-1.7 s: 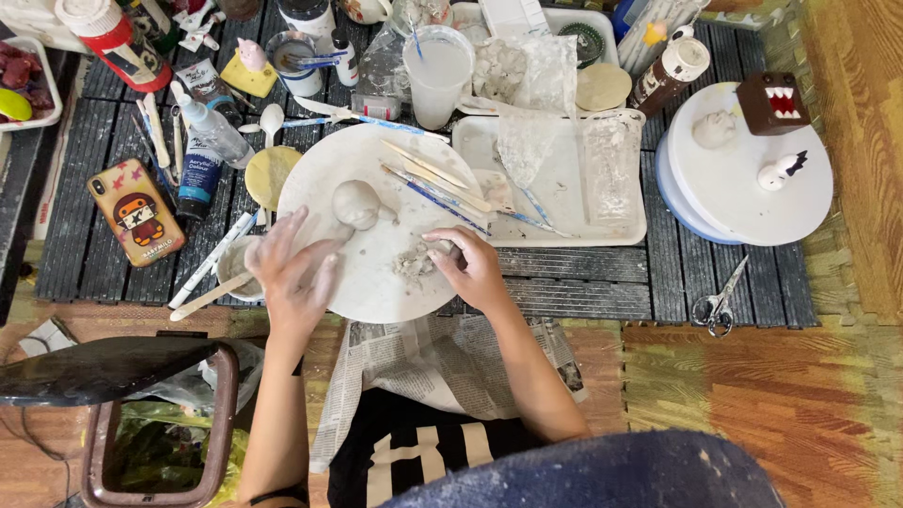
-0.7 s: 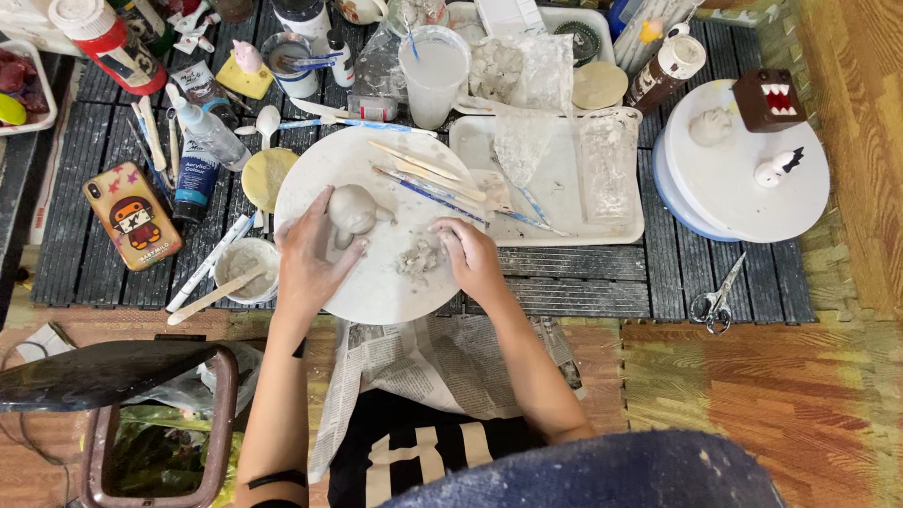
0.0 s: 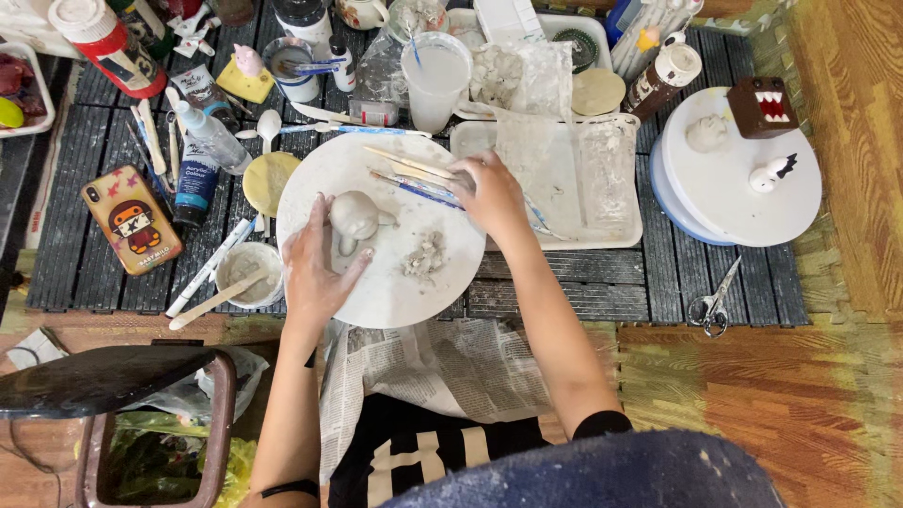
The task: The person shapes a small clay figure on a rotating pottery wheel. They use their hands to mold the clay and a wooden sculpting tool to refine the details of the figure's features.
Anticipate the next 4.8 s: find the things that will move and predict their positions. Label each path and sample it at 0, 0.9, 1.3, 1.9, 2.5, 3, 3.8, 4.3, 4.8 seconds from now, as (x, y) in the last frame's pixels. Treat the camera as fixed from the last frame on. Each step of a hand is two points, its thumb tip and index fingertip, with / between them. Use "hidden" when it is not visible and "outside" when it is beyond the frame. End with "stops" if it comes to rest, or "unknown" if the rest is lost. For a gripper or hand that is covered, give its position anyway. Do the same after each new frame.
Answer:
wooden sculpting tool: (430, 176) (437, 184) (417, 221) (391, 244) (388, 245) (397, 232) (394, 241) (389, 257) (386, 253)
left hand: (369, 256)/(314, 195) (366, 257)/(315, 201) (369, 257)/(321, 204) (363, 251)/(315, 203) (368, 257)/(322, 209) (369, 260)/(321, 211) (370, 259)/(314, 212) (378, 268)/(319, 223) (379, 266)/(318, 223)
right hand: (449, 186)/(452, 169) (478, 189)/(476, 176) (456, 222)/(466, 220) (434, 252)/(445, 247) (428, 253)/(438, 249) (440, 241)/(451, 237) (444, 252)/(453, 248) (435, 269)/(447, 264) (433, 264)/(445, 259)

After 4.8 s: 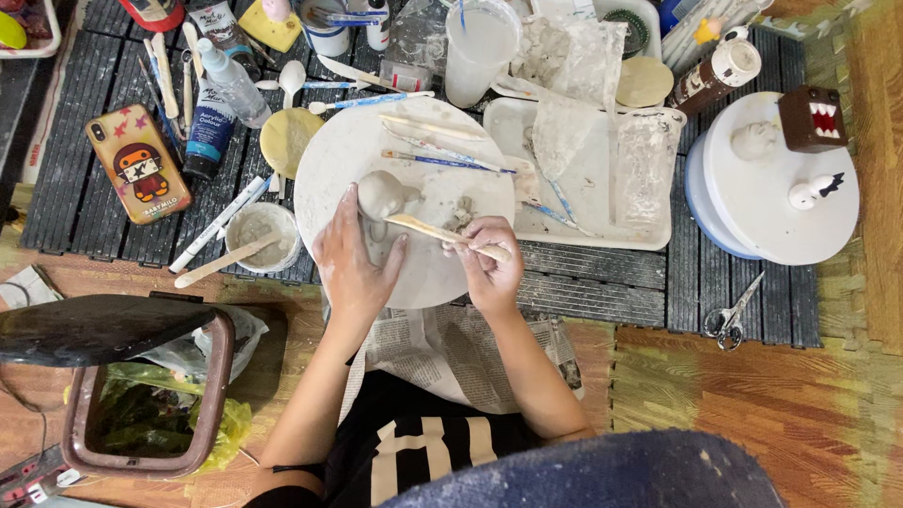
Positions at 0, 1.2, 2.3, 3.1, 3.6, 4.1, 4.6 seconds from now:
wooden sculpting tool: (446, 236) (475, 214) (476, 211) (477, 211) (476, 212) (467, 228) (465, 229)
left hand: (403, 241)/(347, 189) (399, 220)/(359, 166) (386, 226)/(371, 218) (386, 228)/(380, 187) (381, 250)/(376, 234) (389, 217)/(353, 165) (357, 227)/(323, 170)
right hand: (461, 246)/(474, 242) (496, 223)/(508, 222) (497, 221)/(510, 218) (498, 220)/(510, 219) (495, 220)/(508, 219) (488, 236)/(497, 235) (486, 236)/(495, 234)

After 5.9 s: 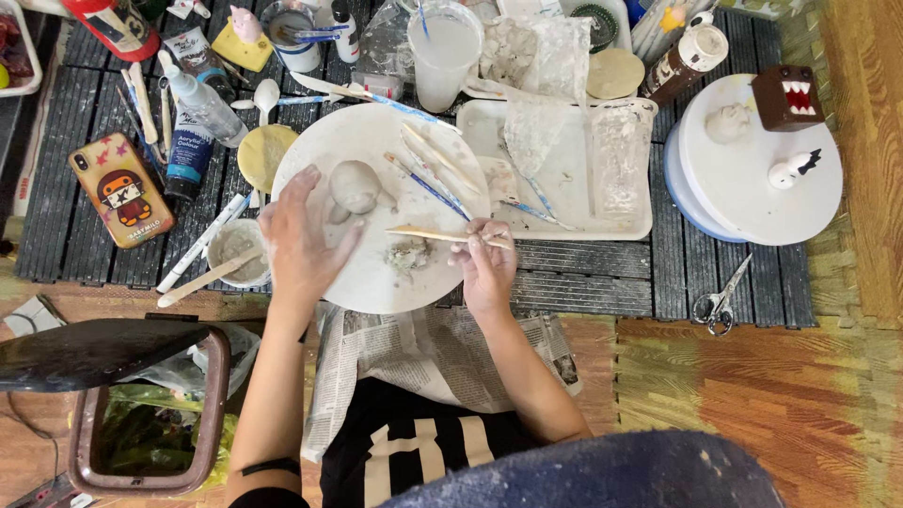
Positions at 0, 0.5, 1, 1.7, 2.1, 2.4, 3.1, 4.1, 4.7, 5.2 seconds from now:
wooden sculpting tool: (447, 236) (452, 219) (458, 215) (459, 213) (456, 213) (456, 213) (456, 215) (458, 212) (469, 202) (434, 199)
left hand: (361, 223)/(313, 174) (360, 239)/(346, 210) (365, 238)/(352, 206) (374, 232)/(359, 204) (390, 239)/(373, 205) (363, 248)/(338, 208) (353, 246)/(330, 222) (352, 256)/(362, 194) (429, 279)/(411, 245) (402, 266)/(398, 247)
right hand: (473, 239)/(483, 236) (487, 219)/(493, 213) (489, 215)/(496, 211) (489, 213)/(496, 209) (490, 213)/(497, 209) (487, 214)/(495, 209) (490, 214)/(497, 209) (490, 212)/(498, 207) (474, 224)/(485, 221) (438, 250)/(431, 222)

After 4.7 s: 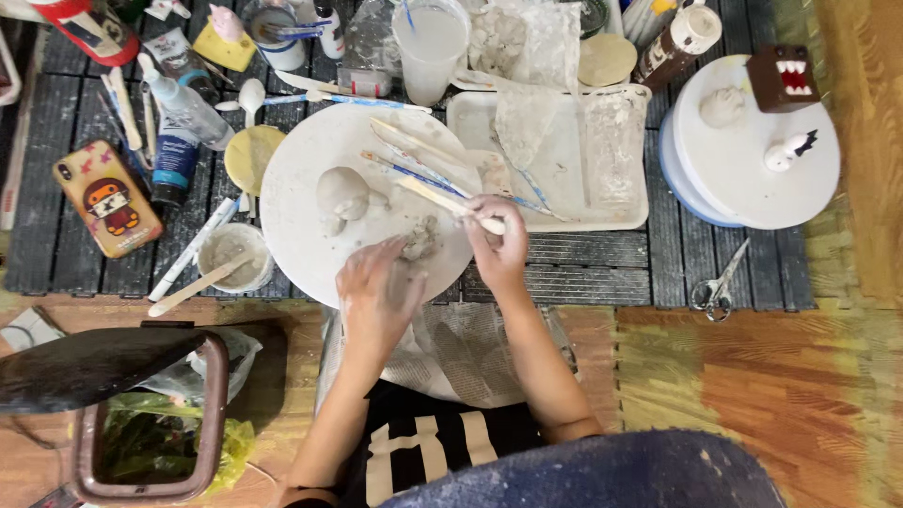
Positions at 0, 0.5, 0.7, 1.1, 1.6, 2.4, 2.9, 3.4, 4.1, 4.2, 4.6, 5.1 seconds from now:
wooden sculpting tool: (451, 205) (409, 205) (410, 226) stops
crumbly lump of clay scraps: (418, 243) (409, 249) (406, 251) (399, 255) (391, 259) (395, 264) (398, 263) (415, 261) (416, 261) (421, 261) (416, 266) (413, 269)
left hand: (422, 276)/(402, 242) (394, 264)/(389, 245) (390, 265)/(383, 249) (386, 264)/(382, 252) (379, 269)/(372, 248) (384, 270)/(383, 257) (390, 279)/(385, 257) (383, 266)/(368, 242) (390, 259)/(384, 240) (390, 261)/(386, 243) (409, 288)/(406, 264) (400, 280)/(397, 263)
right hand: (467, 219)/(477, 215) (431, 246)/(423, 218) (423, 244)/(426, 223) (417, 257)/(416, 247) (408, 271)/(404, 246) (403, 278)/(404, 260) (406, 270)/(403, 255) (413, 269)/(404, 249) (420, 270)/(407, 250) (421, 268)/(416, 252) (418, 271)/(409, 268) (417, 269)/(406, 254)

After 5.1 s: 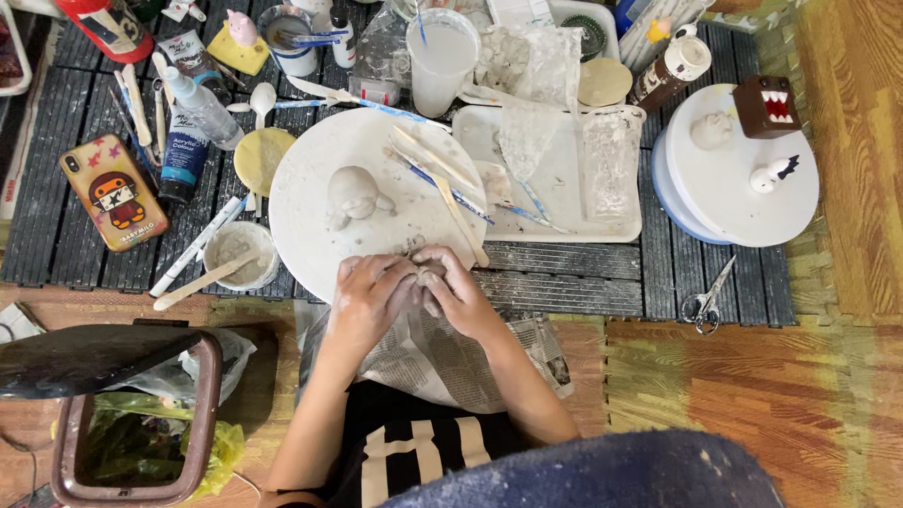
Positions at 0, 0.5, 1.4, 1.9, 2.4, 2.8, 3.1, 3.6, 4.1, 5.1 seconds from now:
crumbly lump of clay scraps: (425, 274) (419, 264) (414, 257) stops
small piece of clay: hidden hidden (441, 288) hidden hidden hidden hidden (397, 280) (368, 276) (391, 283)
left hand: (411, 284)/(410, 267) (395, 264)/(396, 239) (375, 289)/(385, 252) (364, 256)/(376, 229) (382, 278)/(386, 220) (399, 281)/(399, 219) (391, 279)/(382, 231) (338, 247)/(360, 207) (368, 283)/(331, 243) (389, 309)/(375, 294)
right hand: (426, 275)/(416, 260) (439, 264)/(418, 262) (451, 287)/(441, 280) (424, 303)/(429, 254) (415, 357)/(389, 240) (474, 332)/(418, 219) (458, 277)/(417, 192) (395, 283)/(402, 259) (429, 269)/(418, 254) (412, 291)/(406, 284)

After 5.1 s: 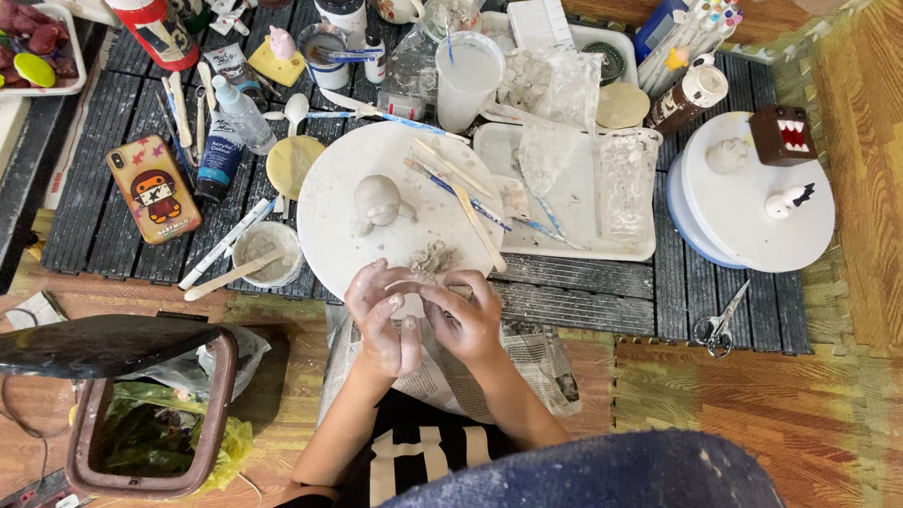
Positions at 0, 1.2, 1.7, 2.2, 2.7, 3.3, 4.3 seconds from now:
small piece of clay: (411, 286) (414, 300) (447, 273) (429, 277) (396, 281) (394, 270) hidden
left hand: (407, 311)/(395, 295) (418, 305)/(369, 289) (385, 284)/(350, 254) (264, 287)/(249, 282) (390, 293)/(384, 270) (386, 282)/(388, 264) (295, 252)/(289, 217)
right hand: (429, 296)/(425, 288) (425, 306)/(433, 293) (439, 279)/(438, 260) (432, 278)/(420, 261) (407, 285)/(402, 269) (416, 282)/(404, 255) (438, 263)/(417, 251)

